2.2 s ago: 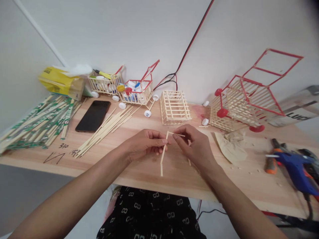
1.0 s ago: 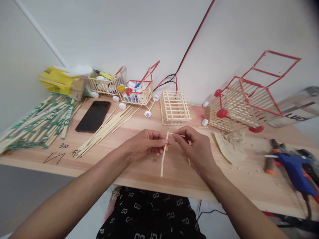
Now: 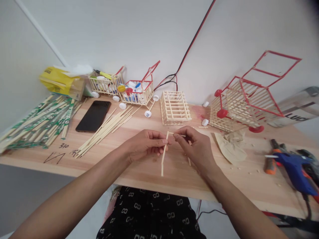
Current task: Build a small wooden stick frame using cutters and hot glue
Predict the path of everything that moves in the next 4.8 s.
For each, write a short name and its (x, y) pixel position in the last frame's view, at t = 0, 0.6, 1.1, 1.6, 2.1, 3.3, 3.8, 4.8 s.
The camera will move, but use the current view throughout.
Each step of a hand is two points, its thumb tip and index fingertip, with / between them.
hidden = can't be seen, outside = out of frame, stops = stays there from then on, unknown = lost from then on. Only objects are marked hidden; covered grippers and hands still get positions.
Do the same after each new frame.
U-shaped wooden stick frame: (172, 144) (172, 144) (173, 144) (173, 145) (178, 135) (181, 130) stops
left hand: (171, 142)/(171, 144) (171, 143)/(170, 145) (171, 143)/(171, 145) (171, 143)/(170, 145) (179, 132)/(177, 134) (177, 126)/(178, 129) stops
right hand: (176, 135)/(175, 137) (175, 136)/(175, 138) (175, 136)/(175, 138) (175, 135)/(175, 139) (182, 125)/(181, 128) (183, 121)/(181, 124) stops

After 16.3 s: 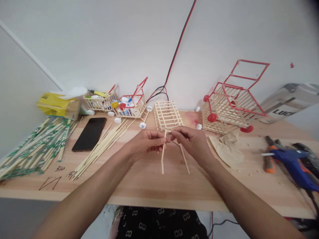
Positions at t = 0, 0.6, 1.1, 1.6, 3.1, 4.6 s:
right hand: (172, 132)/(171, 139) (173, 132)/(171, 138) (172, 132)/(171, 139) (173, 132)/(171, 139) (172, 132)/(169, 133) (175, 131)/(172, 131)

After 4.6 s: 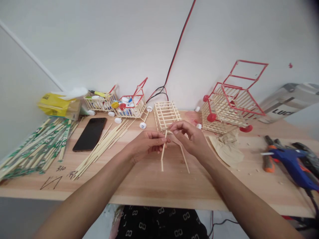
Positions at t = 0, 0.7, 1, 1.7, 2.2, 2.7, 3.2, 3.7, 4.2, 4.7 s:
right hand: (175, 131)/(172, 130) (173, 129)/(176, 129) (174, 128)/(177, 134) (173, 131)/(175, 137) (173, 131)/(174, 138) (172, 132)/(173, 139) (172, 131)/(173, 140) (173, 130)/(173, 139) (172, 130)/(174, 141) (174, 132)/(171, 139)

